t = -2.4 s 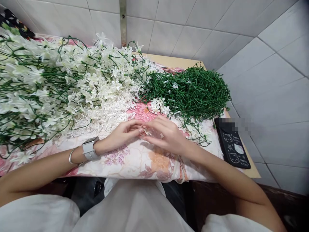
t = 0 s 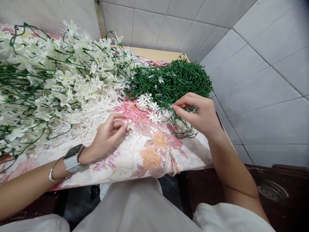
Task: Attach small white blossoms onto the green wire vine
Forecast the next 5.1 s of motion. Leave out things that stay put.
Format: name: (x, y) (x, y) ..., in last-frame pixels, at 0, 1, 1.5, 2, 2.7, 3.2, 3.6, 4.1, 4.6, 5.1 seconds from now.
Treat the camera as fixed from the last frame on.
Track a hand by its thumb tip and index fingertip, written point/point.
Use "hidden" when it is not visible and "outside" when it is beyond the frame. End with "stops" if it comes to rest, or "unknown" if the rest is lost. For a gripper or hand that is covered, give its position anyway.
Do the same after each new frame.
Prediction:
green wire stem: hidden hidden hidden hidden hidden hidden hidden hidden (149, 107) (179, 84)
six-petal white blossom: hidden hidden hidden hidden hidden hidden (142, 99) (142, 99) (142, 99) (159, 80)
tiny white stamen piece: (171, 106) (145, 111) (134, 120) hidden hidden hidden hidden hidden hidden hidden
left hand: (127, 126)/(126, 119) (127, 125)/(128, 117) (128, 125)/(129, 117) (129, 127)/(130, 118) (129, 132)/(132, 120) (130, 123)/(135, 126) (132, 127)/(128, 139) (130, 124)/(130, 136) (128, 124)/(127, 134) (128, 126)/(128, 138)
right hand: (177, 106)/(175, 110) (149, 112)/(150, 113) (136, 126)/(135, 128) (137, 127)/(135, 128) (136, 127)/(136, 127) (140, 134)/(136, 137) (133, 139)/(131, 140) (141, 131)/(135, 128) (147, 103)/(146, 105) (176, 84)/(179, 77)

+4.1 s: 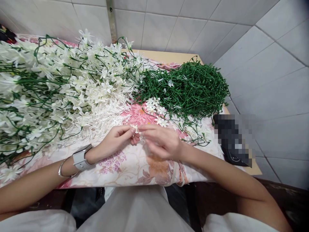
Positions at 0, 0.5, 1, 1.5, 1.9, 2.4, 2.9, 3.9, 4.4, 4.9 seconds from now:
small white blossom: (136, 130) (133, 130) (135, 130) (139, 136) (140, 137) (139, 137) (140, 140) (138, 137) stops
green wire stem: hidden (157, 111) (190, 88) (154, 128) (153, 133) (154, 135) (152, 149) (144, 117) stops
six-petal white blossom: (151, 104) (151, 104) (169, 84) stops
left hand: (137, 129)/(137, 141) (135, 128)/(134, 139) (135, 131)/(134, 143) (138, 138)/(136, 147) (139, 140)/(136, 149) (139, 138)/(130, 146) (138, 141)/(133, 149) (134, 129)/(127, 140) (132, 131)/(125, 145) (133, 132)/(128, 145)
right hand: (148, 137)/(143, 134) (156, 107)/(154, 110) (188, 89)/(192, 82) (149, 128)/(148, 129) (145, 133)/(145, 135) (144, 133)/(144, 138) (143, 137)/(145, 143) (164, 112)/(159, 113) (187, 113)/(188, 118) (183, 107)/(177, 107)

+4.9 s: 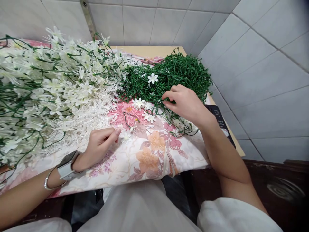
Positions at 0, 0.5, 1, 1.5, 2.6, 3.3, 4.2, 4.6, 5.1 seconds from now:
tiny white stamen piece: hidden (174, 94) (173, 93) (174, 91) (173, 80) (129, 130) hidden hidden hidden
left hand: (118, 132)/(115, 145) (119, 133)/(115, 146) (119, 133)/(115, 146) (120, 132)/(116, 145) (126, 141)/(126, 138) (124, 133)/(127, 128) (123, 136)/(124, 132) (123, 137)/(126, 134) (120, 130)/(125, 144)
right hand: (167, 101)/(162, 101) (174, 93)/(170, 94) (175, 94)/(175, 93) (177, 90)/(176, 88) (178, 85)/(172, 84) (134, 132)/(129, 133) (126, 135)/(127, 134) (125, 138)/(125, 130) (130, 134)/(130, 137)

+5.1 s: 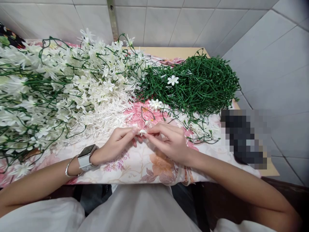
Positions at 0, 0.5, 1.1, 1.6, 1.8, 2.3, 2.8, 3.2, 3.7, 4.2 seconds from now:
green wire stem: (147, 110) (147, 110) (147, 110) (147, 110) (147, 110) (147, 110) (147, 110) (147, 110) (152, 114) (151, 116)
left hand: (138, 128)/(140, 143) (143, 139)/(142, 147) (142, 134)/(143, 140) (142, 132)/(141, 142) (143, 135)/(140, 144) (141, 131)/(142, 142) (145, 137)/(148, 139) (143, 134)/(145, 139) (142, 135)/(137, 145) (144, 136)/(143, 132)
right hand: (148, 134)/(148, 137) (150, 136)/(148, 133) (150, 133)/(147, 133) (150, 133)/(149, 135) (150, 133)/(149, 136) (150, 137)/(148, 139) (150, 138)/(144, 138) (145, 143)/(142, 141) (156, 116)/(155, 118) (155, 118)/(154, 117)

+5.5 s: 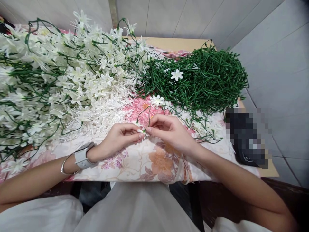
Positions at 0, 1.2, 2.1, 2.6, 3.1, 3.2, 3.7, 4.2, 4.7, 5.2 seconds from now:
green wire stem: (146, 110) (145, 112) outside hidden hidden hidden hidden hidden hidden hidden
small white blossom: (142, 132) (141, 133) (68, 5) hidden hidden hidden hidden hidden hidden hidden
left hand: (145, 136)/(144, 136) (143, 134)/(144, 135) (76, 15)/(71, 23) (167, 124)/(155, 125) (152, 132)/(154, 130) (140, 119)/(139, 116) (135, 117)/(133, 117) (144, 126)/(148, 120) (144, 127)/(147, 121) (144, 129)/(150, 123)
right hand: (147, 130)/(150, 131) (143, 132)/(146, 135) (147, 138)/(147, 140) (150, 179)/(143, 176) (153, 139)/(145, 129) (161, 120)/(156, 112) (167, 111)/(164, 110) (163, 118)/(160, 119) (165, 112)/(160, 106) (158, 123)/(155, 117)

